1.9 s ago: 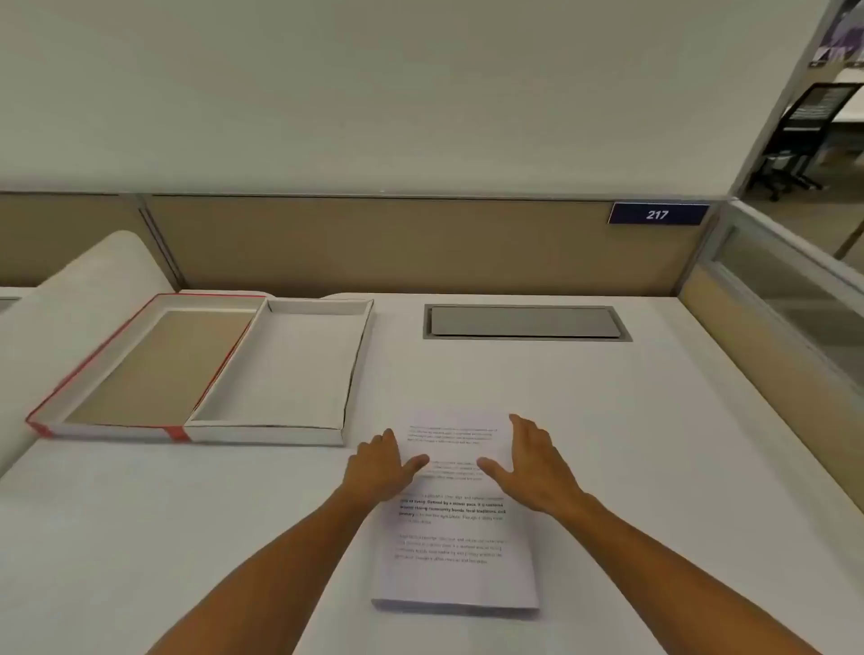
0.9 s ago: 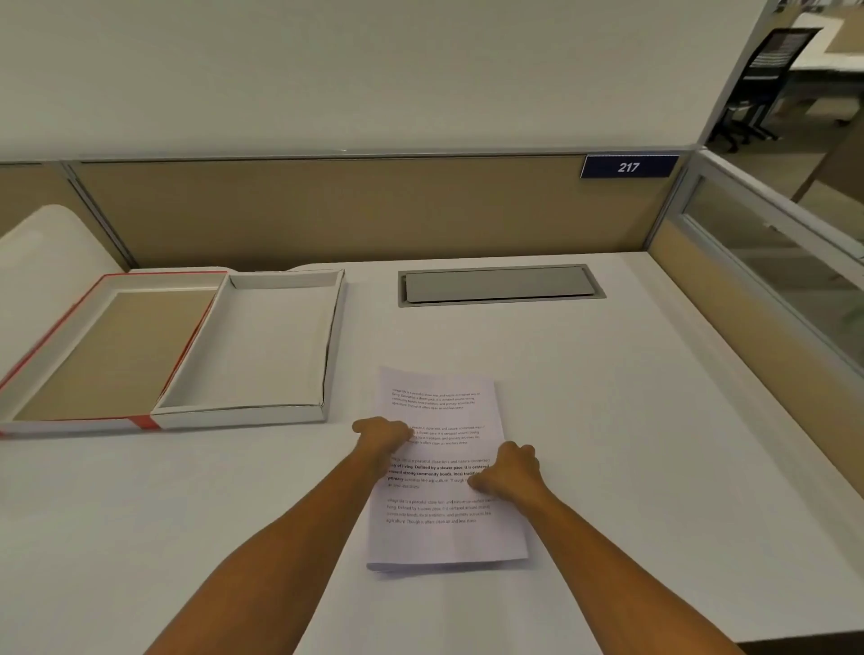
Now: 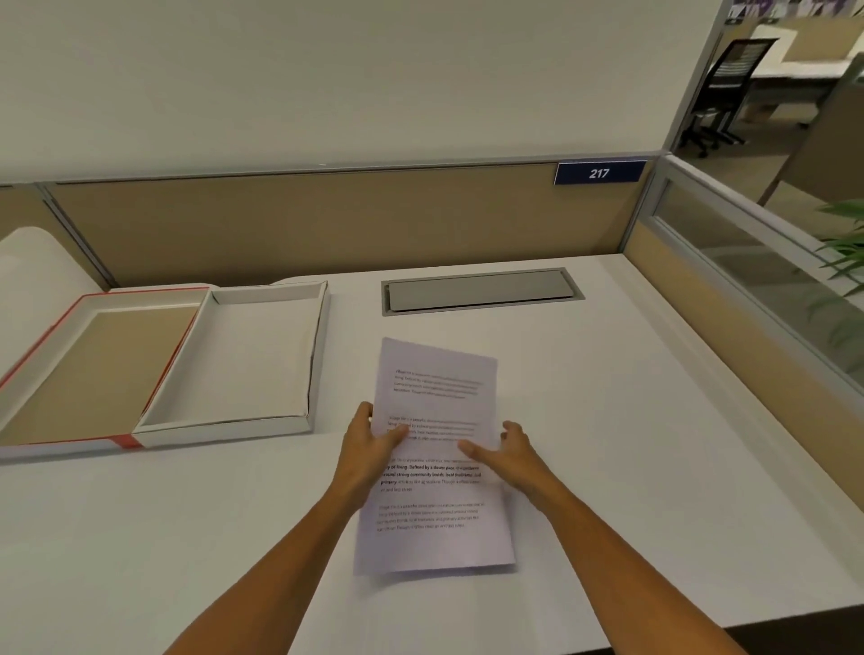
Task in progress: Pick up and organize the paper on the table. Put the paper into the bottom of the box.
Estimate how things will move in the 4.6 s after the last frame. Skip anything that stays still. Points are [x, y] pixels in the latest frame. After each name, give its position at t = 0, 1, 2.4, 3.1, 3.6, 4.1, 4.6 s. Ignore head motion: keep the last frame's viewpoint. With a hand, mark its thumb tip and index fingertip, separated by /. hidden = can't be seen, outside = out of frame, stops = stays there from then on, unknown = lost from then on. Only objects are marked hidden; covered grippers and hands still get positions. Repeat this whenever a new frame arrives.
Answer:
stack of printed paper: [435, 452] [435, 427] [440, 431] [442, 432] [436, 417] [388, 430] [289, 392]
left hand: [406, 423]/[392, 413] [392, 410]/[374, 386] [389, 422]/[375, 398] [389, 443]/[375, 417] [377, 441]/[374, 427] [337, 429]/[338, 425] [246, 393]/[244, 398]
right hand: [456, 445]/[502, 424] [473, 404]/[474, 388] [483, 415]/[482, 402] [485, 429]/[489, 404] [488, 426]/[484, 411] [436, 411]/[432, 413] [345, 376]/[330, 376]

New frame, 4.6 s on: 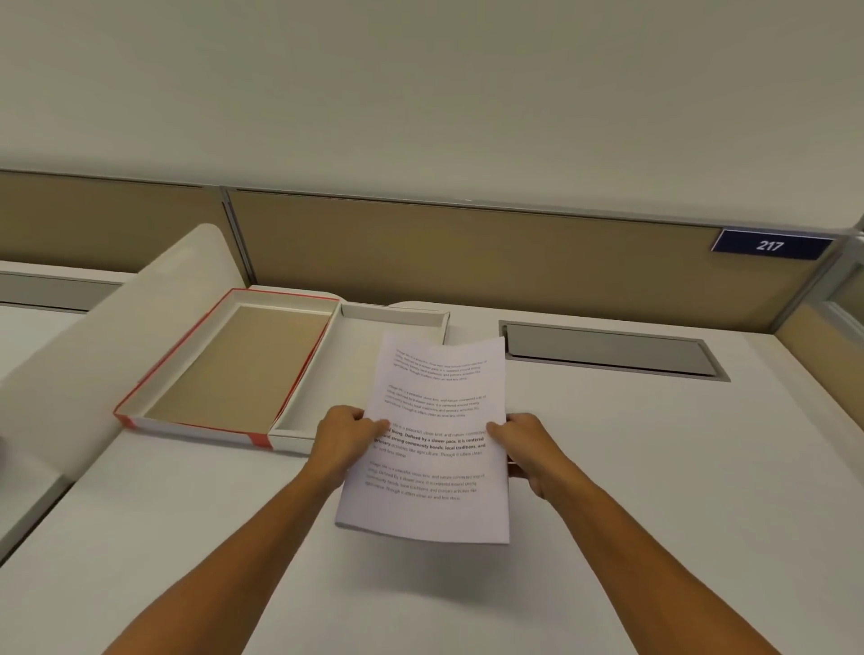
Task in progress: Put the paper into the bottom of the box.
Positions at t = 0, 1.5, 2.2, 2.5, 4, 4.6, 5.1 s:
stack of printed paper: [435, 435] [368, 364] [371, 367] [371, 368] [373, 373] stops
left hand: [387, 424]/[383, 428] [341, 361]/[331, 364] [338, 368]/[326, 369] [334, 366]/[330, 371] [343, 434]/[339, 371] [343, 434]/[343, 375] [344, 433]/[340, 368]
right hand: [489, 429]/[476, 426] [408, 361]/[409, 364] [411, 369]/[410, 371] [402, 373]/[425, 365] [375, 332]/[395, 324] [379, 332]/[399, 321] [369, 329]/[394, 319]

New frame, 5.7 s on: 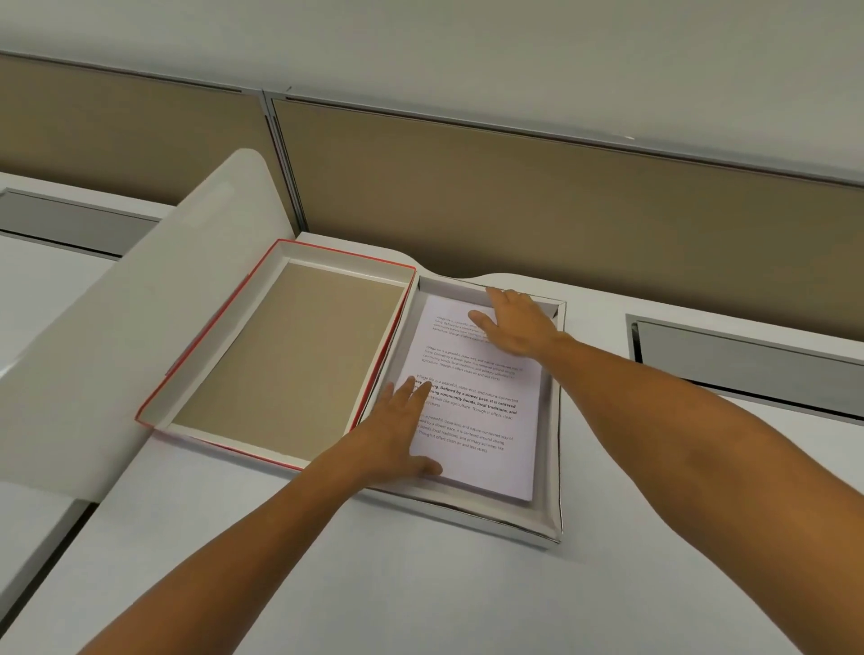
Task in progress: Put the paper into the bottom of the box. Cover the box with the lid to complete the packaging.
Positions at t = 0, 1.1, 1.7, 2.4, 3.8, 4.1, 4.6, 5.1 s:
orange-edged box lid: [289, 357] [289, 357] [289, 357] [277, 361] [386, 345] [397, 348] [442, 351] [470, 368]
left hand: [443, 466]/[426, 378] [393, 398]/[364, 374] [267, 436]/[217, 466] [267, 442]/[229, 428] [308, 447]/[316, 450] [333, 429]/[341, 453] [357, 429]/[342, 421] [380, 425]/[356, 406]
right hand: [474, 313]/[492, 291] [475, 350]/[498, 318] [345, 378]/[365, 330] [329, 398]/[352, 350] [416, 298]/[417, 308] [447, 325]/[458, 315] [537, 380]/[527, 381] [560, 411]/[556, 409]

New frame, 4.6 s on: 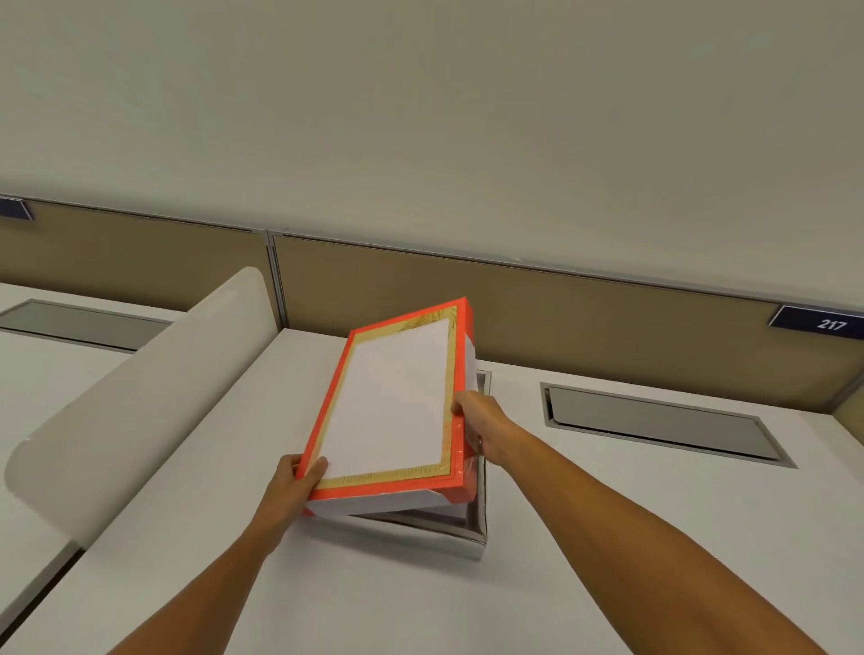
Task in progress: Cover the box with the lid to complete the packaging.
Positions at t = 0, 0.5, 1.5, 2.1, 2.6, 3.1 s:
orange-edged box lid: [393, 402] [417, 417] [415, 434] [415, 435] [415, 439] [414, 443]
left hand: [325, 459]/[313, 459] [344, 452]/[325, 443] [356, 454]/[326, 435] [410, 434]/[396, 400] [408, 439]/[393, 409] [408, 440]/[392, 412]
right hand: [455, 407]/[449, 410] [477, 436]/[478, 440] [464, 447]/[501, 435] [421, 431]/[449, 401] [421, 439]/[448, 413] [423, 441]/[448, 415]

